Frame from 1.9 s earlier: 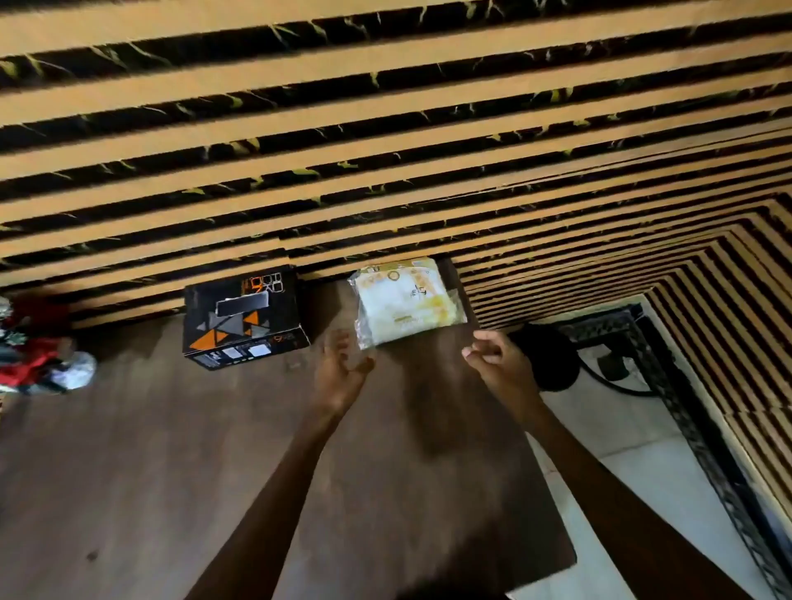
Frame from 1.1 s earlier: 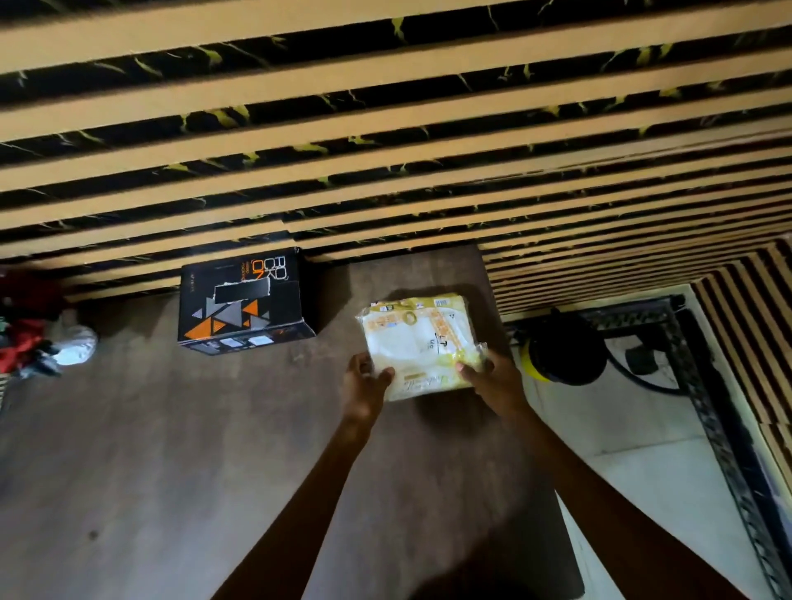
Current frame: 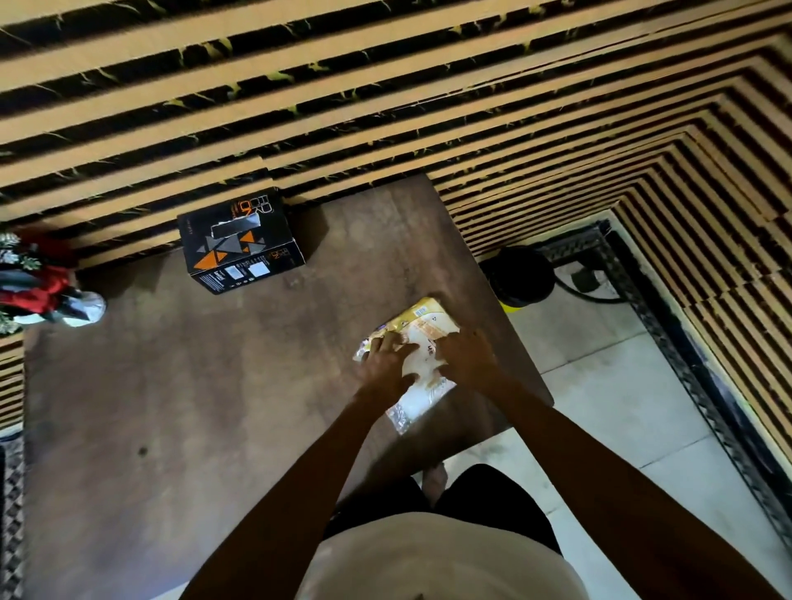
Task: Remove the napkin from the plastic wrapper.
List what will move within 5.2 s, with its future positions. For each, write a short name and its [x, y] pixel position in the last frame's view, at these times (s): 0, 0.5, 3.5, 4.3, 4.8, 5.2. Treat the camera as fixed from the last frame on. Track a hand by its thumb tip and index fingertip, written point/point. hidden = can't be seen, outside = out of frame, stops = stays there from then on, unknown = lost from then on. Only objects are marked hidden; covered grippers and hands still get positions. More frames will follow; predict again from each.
clear plastic wrapper with yellow print: [411, 359] [419, 358] [449, 348] [403, 330] [418, 308] [417, 292]
stack of white napkins with orange border: [416, 358] [421, 353] [436, 349] [508, 287] [463, 382] [470, 389]
left hand: [416, 376]/[416, 343] [432, 374]/[433, 373] [388, 338]/[391, 345] [348, 343]/[351, 343] [388, 341]/[384, 342] [385, 338]/[380, 331]
right hand: [435, 368]/[440, 348] [486, 371]/[469, 372] [492, 348]/[483, 362] [530, 303]/[523, 286] [483, 376]/[481, 364] [489, 380]/[488, 369]

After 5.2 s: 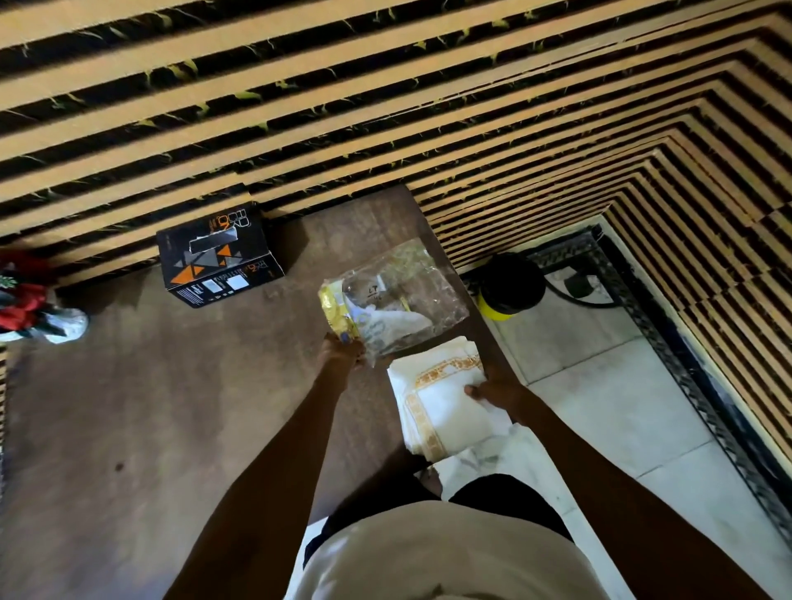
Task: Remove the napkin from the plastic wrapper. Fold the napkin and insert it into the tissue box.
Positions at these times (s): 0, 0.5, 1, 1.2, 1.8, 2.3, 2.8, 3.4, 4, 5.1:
stack of white napkins with orange border: [447, 397] [443, 382] [441, 382] [440, 387] stops
black tissue box with orange triangles: [219, 255] [219, 255] [219, 255] [219, 255] [219, 255] [212, 251] [221, 359] [234, 430] stops
left hand: [361, 348]/[356, 341] [359, 337]/[317, 329] [374, 391]/[369, 383] [374, 399]/[371, 393] [197, 314]/[188, 309] [177, 267]/[174, 265] [182, 397]/[169, 380] [214, 465]/[151, 435] [277, 456]/[249, 371] [301, 424]/[288, 368]
right hand: [464, 388]/[464, 377] [456, 375]/[470, 357] [465, 389]/[487, 376] [463, 377]/[475, 357] [292, 299]/[297, 290] [239, 257]/[267, 243] [272, 385]/[289, 344] [309, 437]/[308, 414] [290, 403]/[294, 397] [427, 364]/[454, 339]

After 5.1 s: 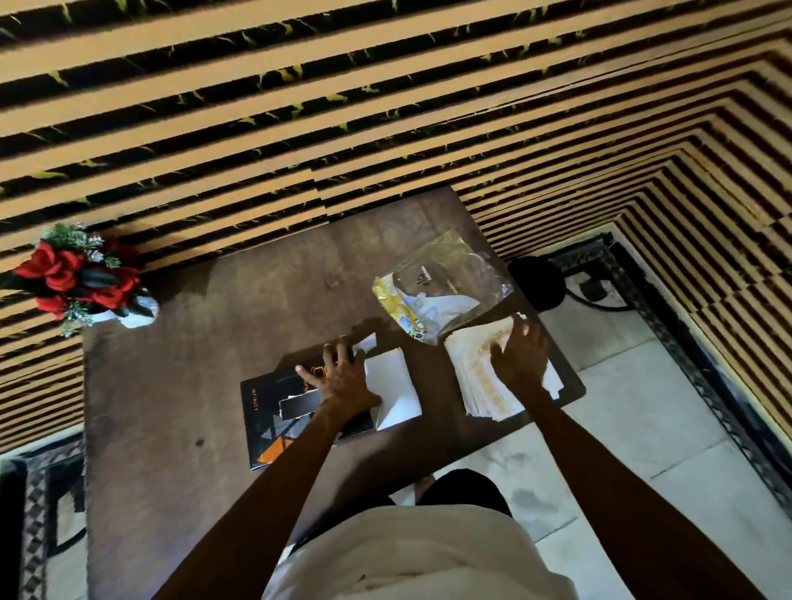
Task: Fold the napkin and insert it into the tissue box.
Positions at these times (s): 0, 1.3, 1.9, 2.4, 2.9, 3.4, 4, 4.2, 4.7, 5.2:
stack of white napkins with orange border: [499, 367] [493, 367] [415, 368] [408, 380] [407, 382] [405, 377] stops
left hand: [381, 399]/[364, 349] [394, 430]/[362, 351] [385, 434]/[361, 348] [361, 381]/[365, 365] [374, 368]/[376, 373] [380, 409]/[377, 405] [387, 407]/[380, 397] [375, 409]/[377, 402] [385, 403]/[380, 402] [369, 405]/[360, 362]
right hand: [493, 345]/[517, 322] [515, 360]/[503, 341] [440, 353]/[435, 362] [431, 351]/[421, 360] [420, 378]/[416, 353] [414, 376]/[418, 365] [415, 369]/[416, 362] [414, 373]/[414, 374] [418, 372]/[413, 362] [429, 363]/[413, 371]

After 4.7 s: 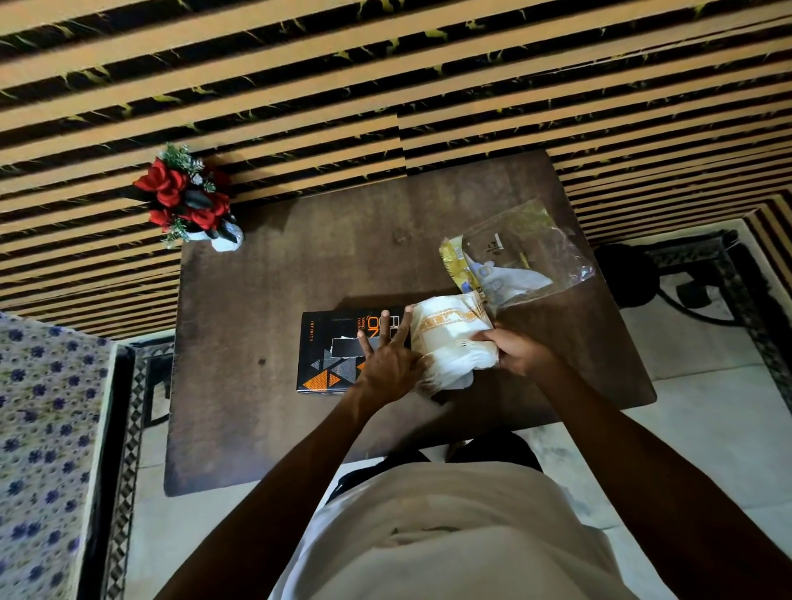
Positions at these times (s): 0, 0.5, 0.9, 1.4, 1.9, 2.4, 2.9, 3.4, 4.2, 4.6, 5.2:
stack of white napkins with orange border: [453, 340] [451, 342] [445, 343] [446, 345] [446, 349] [444, 348] [441, 349] [430, 349] [408, 342] [405, 347] [353, 346]
left hand: [430, 361]/[426, 361] [414, 360]/[413, 318] [422, 359]/[420, 357] [421, 372]/[415, 376] [431, 377]/[412, 385] [427, 385]/[411, 379] [413, 360]/[413, 343] [388, 398]/[386, 310] [384, 394]/[378, 302] [342, 394]/[332, 306] [341, 392]/[331, 305]
right hand: [470, 340]/[467, 329] [483, 333]/[465, 338] [445, 350]/[455, 339] [440, 348]/[453, 339] [446, 361]/[468, 334] [448, 361]/[469, 338] [456, 361]/[473, 328] [439, 365]/[451, 333] [393, 360]/[401, 342] [402, 335]/[405, 331] [385, 332]/[382, 340]

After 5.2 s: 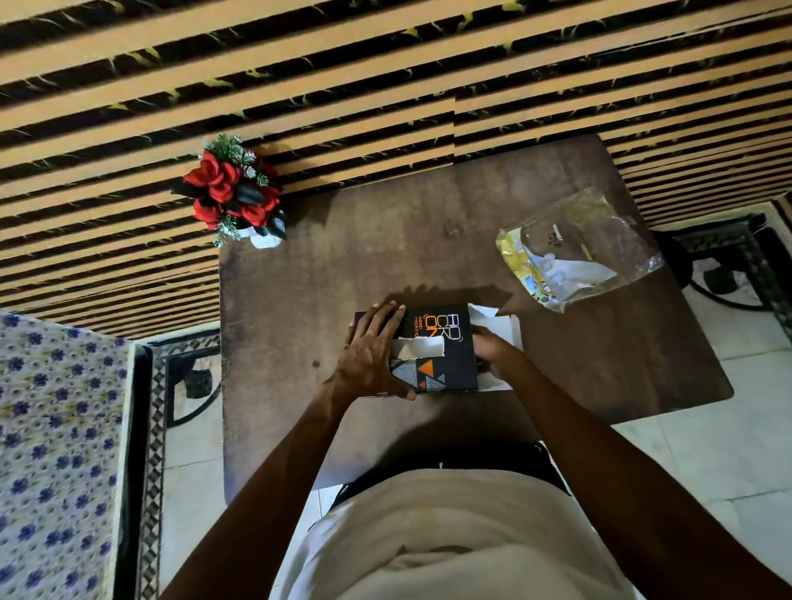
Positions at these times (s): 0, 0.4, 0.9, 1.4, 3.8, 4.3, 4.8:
left hand: [418, 397]/[398, 305] [418, 395]/[407, 313] [418, 394]/[415, 353] [435, 388]/[389, 309] unknown
right hand: [452, 331]/[447, 340] [475, 363]/[468, 349] [461, 322]/[442, 345] [475, 339]/[470, 342] unknown

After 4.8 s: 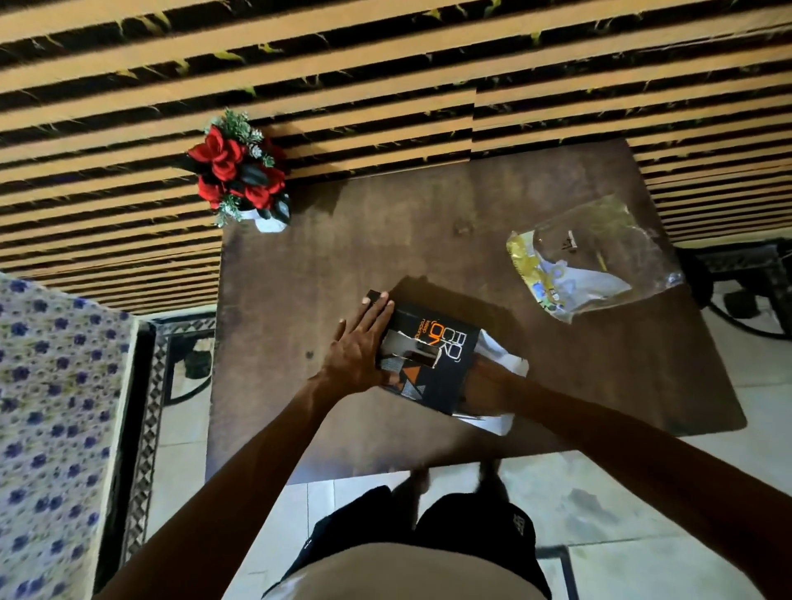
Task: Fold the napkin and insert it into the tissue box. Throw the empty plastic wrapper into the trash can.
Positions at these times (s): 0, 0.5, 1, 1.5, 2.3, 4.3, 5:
clear plastic wrapper with yellow print: [590, 260] [590, 260] [590, 260] [590, 260] [590, 260] [591, 251] [713, 270]
black tissue box with orange triangles: [417, 354] [408, 349] [408, 348] [408, 342] [402, 340] [412, 179] [412, 179]
left hand: [402, 381]/[388, 300] [460, 423]/[482, 329] [480, 390]/[483, 318] [474, 357]/[474, 324] [366, 326]/[358, 318] [556, 259]/[516, 237] [721, 307]/[707, 247]
right hand: [440, 367]/[429, 368] [507, 379]/[516, 377] [514, 369]/[518, 359] [487, 361]/[496, 347] [446, 349]/[453, 321] [596, 272]/[631, 242] [718, 274]/[717, 275]

